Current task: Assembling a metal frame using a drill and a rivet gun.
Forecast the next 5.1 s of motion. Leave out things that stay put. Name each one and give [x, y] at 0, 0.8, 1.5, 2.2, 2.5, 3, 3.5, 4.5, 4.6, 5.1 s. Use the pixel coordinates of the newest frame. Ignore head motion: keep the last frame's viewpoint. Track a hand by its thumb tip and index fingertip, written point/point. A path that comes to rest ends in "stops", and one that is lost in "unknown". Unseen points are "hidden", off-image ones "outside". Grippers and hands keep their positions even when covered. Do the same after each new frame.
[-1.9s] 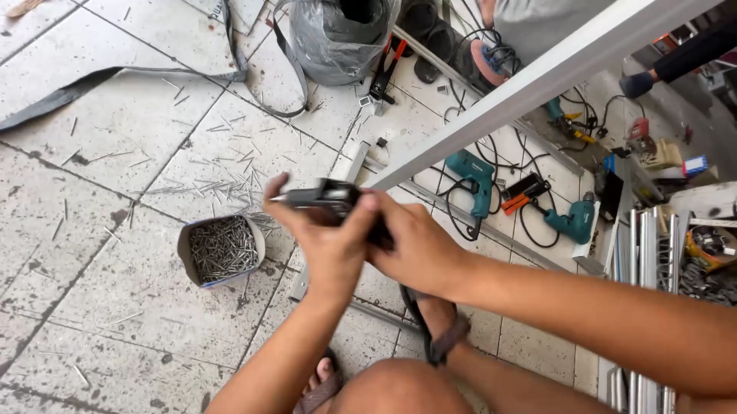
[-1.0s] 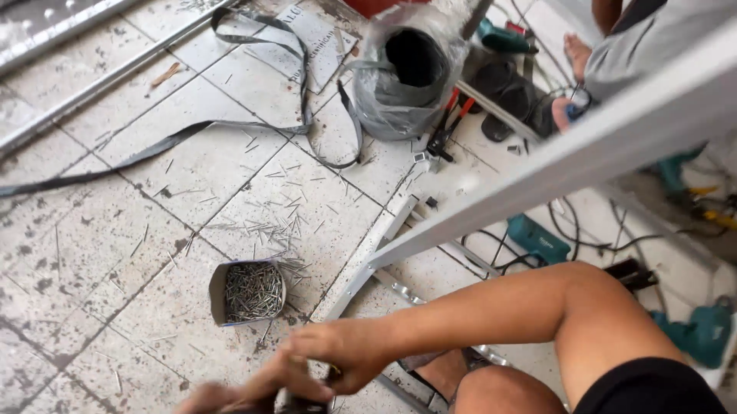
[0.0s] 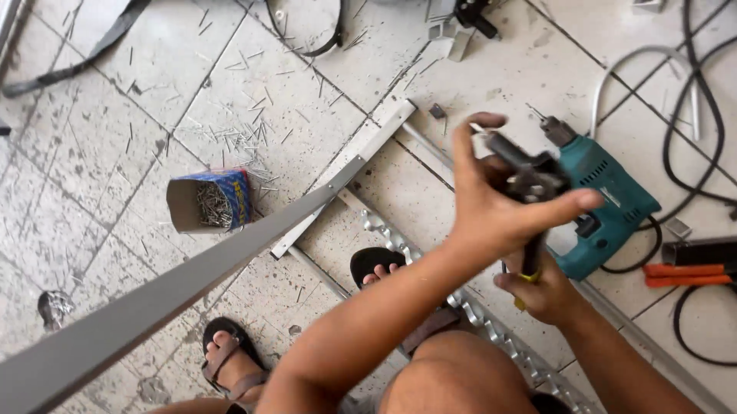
black rivet gun with yellow grips: [534, 201] [453, 139] [467, 145] [450, 143] [440, 157] [449, 162] [454, 162] [449, 158] [450, 160] [450, 168]
aluminium rack frame: [337, 189] [337, 189] [339, 192] [338, 187] [340, 191] [343, 194] [338, 198] [340, 200] [341, 203] [339, 208]
left hand: [589, 202]/[515, 131] [439, 140]/[391, 120] [449, 172]/[461, 165] [430, 169]/[445, 159] [388, 114]/[448, 110] [396, 111]/[437, 122] [404, 104]/[445, 121] [395, 110]/[437, 121] stops
right hand: [497, 275]/[497, 253] [456, 145]/[485, 187] [471, 151]/[495, 201] [439, 171]/[477, 179] [451, 188]/[467, 189] [429, 207]/[471, 190] [441, 164]/[475, 181] [445, 207]/[470, 193] [456, 204]/[470, 199] [458, 215]/[478, 201]

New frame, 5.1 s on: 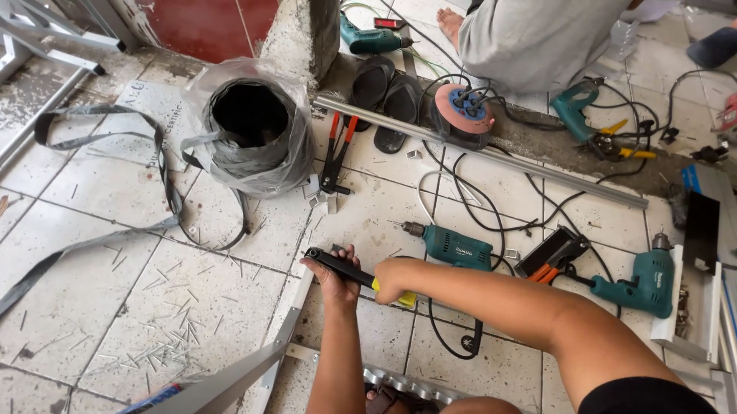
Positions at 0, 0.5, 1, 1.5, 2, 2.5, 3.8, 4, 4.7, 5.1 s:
black rivet gun with yellow grips: [357, 275] [361, 280] [349, 278] [354, 275] [369, 238] [380, 279] outside outside outside outside
aluminium rack frame: [284, 347] [282, 345] [283, 354] [285, 345] [283, 348] [286, 344] [298, 331] [301, 323] [269, 318] [279, 345]
left hand: [301, 258]/[336, 253] [309, 254]/[343, 256] [307, 252]/[340, 248] [300, 252]/[336, 252] [340, 215]/[347, 240] outside [259, 407]/outside [255, 398]/outside [251, 408]/[234, 387] [255, 405]/[242, 402]
right hand: [378, 299]/[387, 286] [385, 300]/[397, 293] [370, 248]/[368, 268] [370, 306]/[383, 293] [410, 276]/[416, 280] [367, 290]/[386, 295] outside outside outside outside

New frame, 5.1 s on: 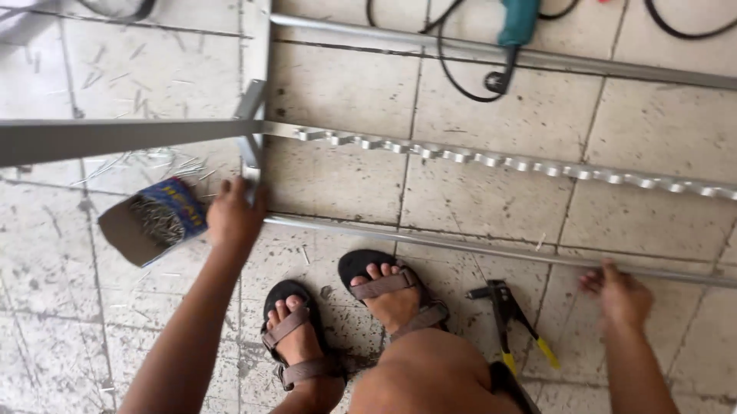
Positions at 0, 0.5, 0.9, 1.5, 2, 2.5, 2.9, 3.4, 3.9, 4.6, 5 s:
aluminium rack frame: [265, 128] [261, 133] [261, 133] [261, 133] [261, 133] [261, 133] [264, 139] [258, 143] [255, 144] [264, 138] [255, 152]
small black plastic end cap: outside outside outside outside [274, 89] [271, 260] [263, 240] [258, 245] [257, 243] [264, 239] [259, 254]
left hand: [261, 188]/[249, 188] [246, 282]/[238, 234] [217, 338]/[206, 311] [253, 302]/[251, 288] [259, 308]/[252, 289] [265, 267]/[263, 253] [261, 245]/[257, 238] [250, 251]/[251, 242] [247, 248]/[250, 243] [195, 278]/[215, 267] [161, 335]/[160, 299]
right hand: [605, 257]/[599, 270] [576, 209]/[590, 245] outside outside [274, 100]/[261, 87] [269, 266]/[275, 258] [308, 227]/[298, 216] [306, 231]/[297, 221] [303, 232]/[294, 223] [305, 234]/[296, 224] [302, 250]/[292, 239]

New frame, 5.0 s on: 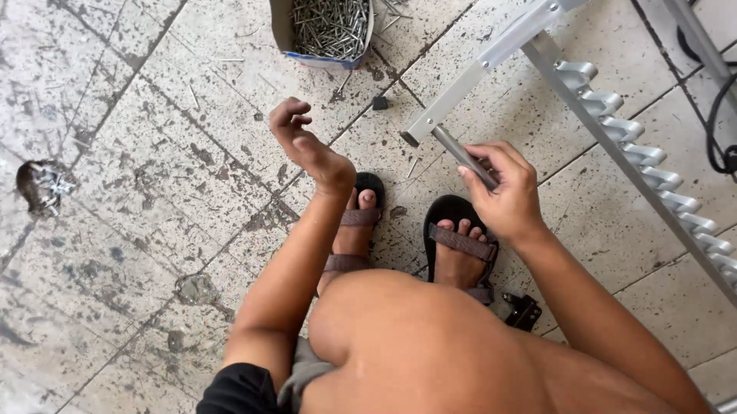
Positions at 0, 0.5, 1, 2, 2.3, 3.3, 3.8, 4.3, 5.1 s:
aluminium rack frame: [534, 40] [546, 22] [541, 34] [501, 39] [503, 44] [504, 35] [516, 37] [506, 27] [504, 21]
small black plastic end cap: [409, 139] [425, 126] [409, 126] [383, 125] stops
left hand: [294, 147]/[301, 106] [282, 141]/[285, 101] [408, 127]/[409, 84] [460, 103]/[435, 69] [440, 108]/[416, 94] [471, 106]/[428, 84] [510, 46]/[443, 17] [549, 50]/[473, 12] [559, 72]/[462, 13]
right hand: [466, 169]/[467, 151] [484, 158]/[487, 141] [467, 166]/[473, 151] [546, 192]/[571, 161] [606, 203]/[630, 174] [609, 191]/[628, 182] [663, 253]/[679, 221] [639, 236]/[662, 225] [640, 244]/[657, 227]

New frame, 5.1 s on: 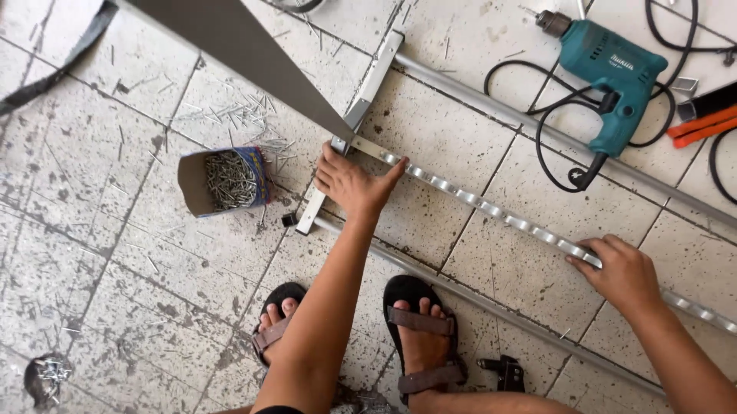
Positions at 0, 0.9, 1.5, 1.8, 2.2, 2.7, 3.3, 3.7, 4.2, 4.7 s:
small aluminium piece: hidden [442, 6] [370, 138] [375, 136] [378, 142] [382, 139] [368, 137] stops
left hand: [407, 160]/[321, 147] [413, 164]/[327, 161] [378, 188]/[332, 141] stops
right hand: [570, 265]/[579, 244] [433, 6]/[442, 9] [366, 145]/[370, 131] [374, 147]/[372, 131] [369, 157]/[385, 139] [379, 142]/[384, 132] [373, 159]/[372, 132] [373, 158]/[375, 145] [372, 158]/[373, 134] [373, 158]/[375, 133]

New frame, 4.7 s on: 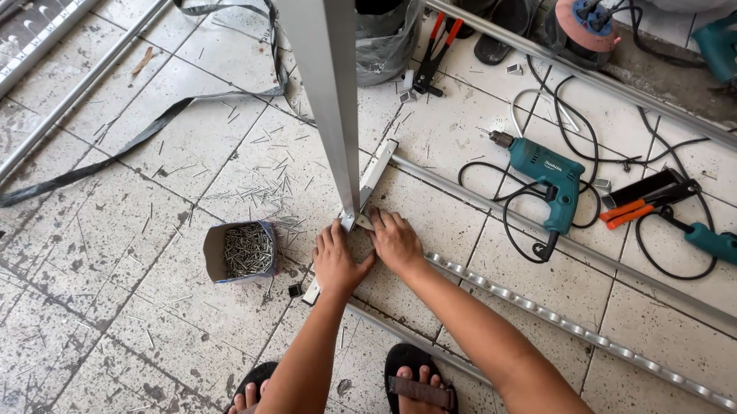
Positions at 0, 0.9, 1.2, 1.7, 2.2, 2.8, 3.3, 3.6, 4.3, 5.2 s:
teal corded drill: [548, 170] [548, 170] [548, 170] [548, 170] [548, 170] [558, 178] [583, 219] [521, 305] [446, 262] [443, 260]
small aluminium piece: [368, 215] [368, 221] [366, 223] [366, 223] [438, 207] hidden hidden hidden hidden hidden
left hand: [375, 257]/[339, 221] [377, 256]/[341, 220] [377, 258]/[340, 223] [378, 257]/[340, 223] [380, 251]/[340, 221] [379, 218]/[361, 212] [378, 219]/[364, 218] [380, 218]/[365, 214] [369, 220]/[357, 219] [370, 220]/[356, 219]
right hand: [372, 234]/[374, 214] [364, 229]/[370, 221] [361, 231]/[369, 225] [359, 228]/[371, 226] [418, 208]/[430, 184] [559, 178]/[561, 185] [593, 310]/[592, 256] [518, 341]/[521, 305] [442, 291]/[459, 266] [443, 289]/[462, 260]

